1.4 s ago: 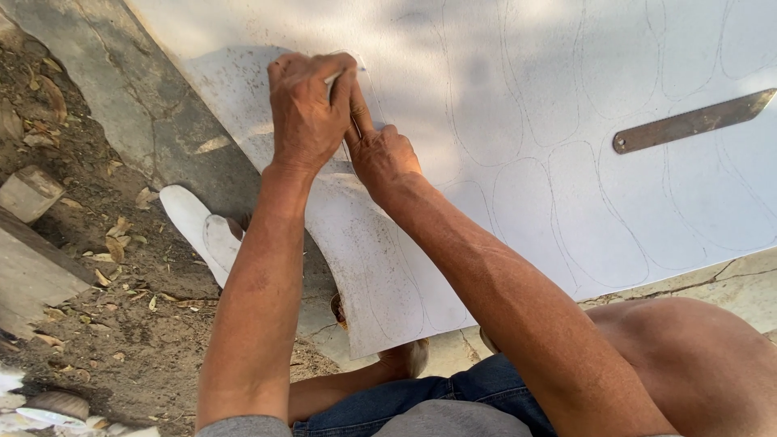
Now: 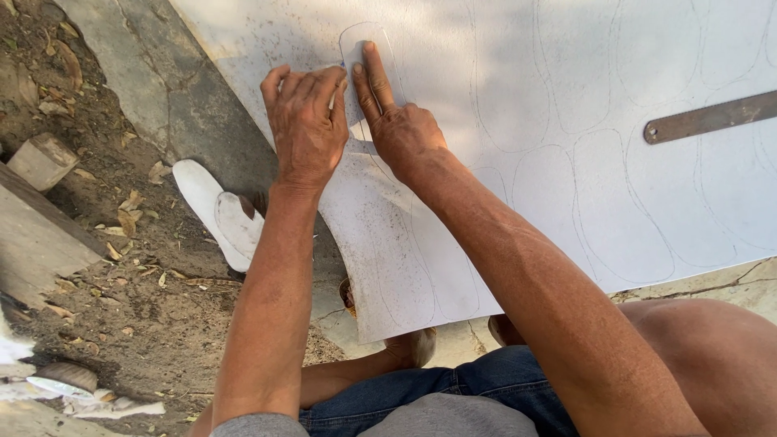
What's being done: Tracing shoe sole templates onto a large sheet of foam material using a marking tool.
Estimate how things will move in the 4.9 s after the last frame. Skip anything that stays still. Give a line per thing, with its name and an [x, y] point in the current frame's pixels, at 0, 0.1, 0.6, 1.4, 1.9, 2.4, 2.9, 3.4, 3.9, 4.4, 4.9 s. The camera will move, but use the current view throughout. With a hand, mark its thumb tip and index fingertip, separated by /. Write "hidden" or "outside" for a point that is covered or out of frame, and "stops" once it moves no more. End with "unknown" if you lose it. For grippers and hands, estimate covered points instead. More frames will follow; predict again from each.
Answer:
white shoe sole template: [363, 87] [364, 90] [371, 94] [380, 111] [381, 112] [382, 113] [379, 117] [373, 99] [376, 99] [368, 97] [367, 87]
thin marking pen: [333, 100] [340, 109] [372, 153] [406, 202] [427, 200] [422, 201] [386, 207] [347, 144] [324, 54] [350, 45] [387, 92]
left hand: [344, 80]/[344, 74] [349, 96]/[351, 87] [375, 162]/[375, 156] [401, 200]/[408, 191] [426, 196]/[427, 193] [429, 193]/[430, 192] [395, 201]/[396, 194] [359, 143]/[358, 136] [340, 53]/[341, 50] [368, 41]/[365, 32] [402, 84]/[405, 80]
right hand: [408, 123]/[358, 70] [412, 124]/[358, 70] [410, 133]/[360, 68] [420, 136]/[358, 70] [405, 120]/[357, 71] [411, 123]/[357, 72] [413, 132]/[358, 71] [417, 133]/[360, 71] [412, 130]/[360, 74] [418, 139]/[365, 84] [386, 174]/[394, 174]

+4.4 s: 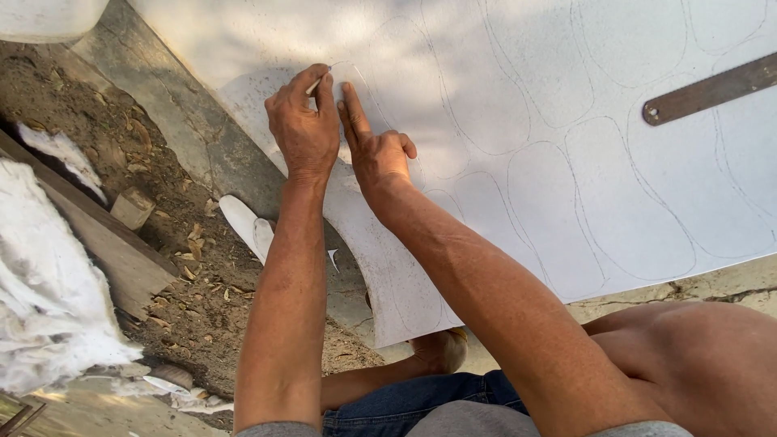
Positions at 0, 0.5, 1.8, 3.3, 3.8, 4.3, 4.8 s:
white shoe sole template: [350, 121] [354, 112] [373, 131] [324, 166] [335, 165] stops
thin marking pen: [316, 84] [356, 117] [338, 133] hidden [351, 215] stops
left hand: [330, 78]/[328, 70] [368, 108]/[371, 103] [372, 139]/[356, 143] [356, 210]/[324, 189] [368, 210]/[336, 192] stops
right hand: [401, 152]/[347, 111] [383, 187]/[391, 186] [433, 195]/[410, 120] [398, 212]/[374, 169] [386, 217]/[362, 177] [378, 209]/[358, 173] [379, 204]/[352, 171]

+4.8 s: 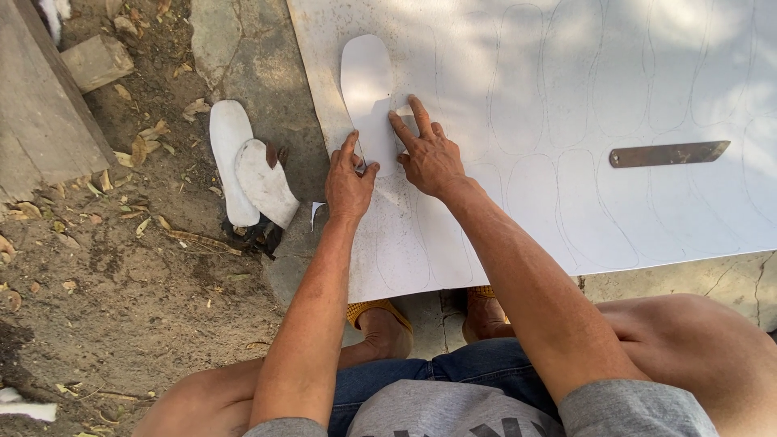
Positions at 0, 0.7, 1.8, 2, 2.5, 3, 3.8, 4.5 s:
thin marking pen: [361, 165] [360, 165] [361, 165] [361, 165] [360, 163] [360, 162] [365, 150] [360, 163]
right hand: [402, 158]/[392, 118] [402, 162]/[394, 116] [402, 163]/[389, 108] [402, 164]/[388, 106] [399, 164]/[386, 105] [399, 162]/[387, 105] [395, 164]/[382, 107] [387, 166]/[374, 101]

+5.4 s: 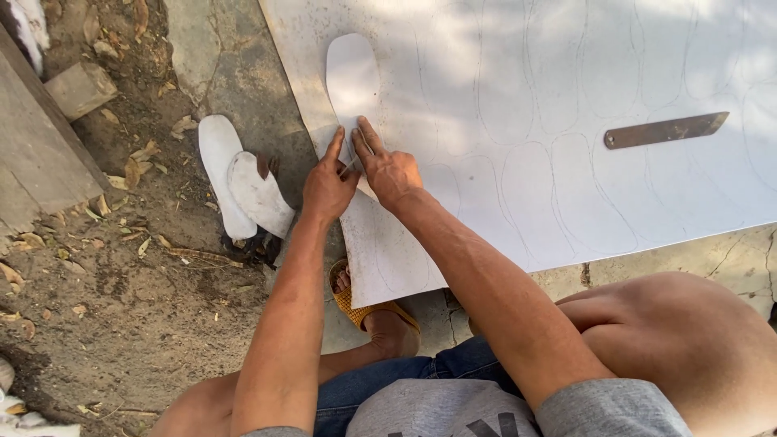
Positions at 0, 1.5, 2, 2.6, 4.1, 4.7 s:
white shoe sole template: [357, 102] [351, 94] [353, 92] [357, 99] [347, 93] [346, 89]
thin marking pen: [348, 166] [365, 97] [366, 92] [371, 59] [354, 28] [344, 20]
left hand: [356, 170]/[340, 128] [376, 96]/[375, 96] [380, 90]/[375, 93] [379, 52]/[379, 52] [363, 24]/[363, 27] [350, 23]/[351, 20]
right hand: [380, 172]/[357, 137] [366, 174]/[350, 140] [370, 169]/[355, 141] [376, 155]/[358, 130] [388, 124]/[348, 75] [381, 117]/[348, 73]

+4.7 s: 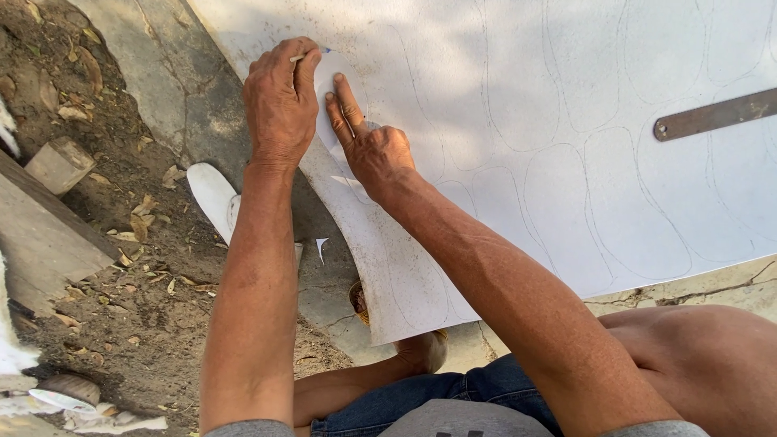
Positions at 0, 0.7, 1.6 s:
thin marking pen: [307, 55] [292, 105] [346, 189]
left hand: [315, 57]/[317, 50] [298, 105]/[296, 94] [352, 189]/[351, 186]

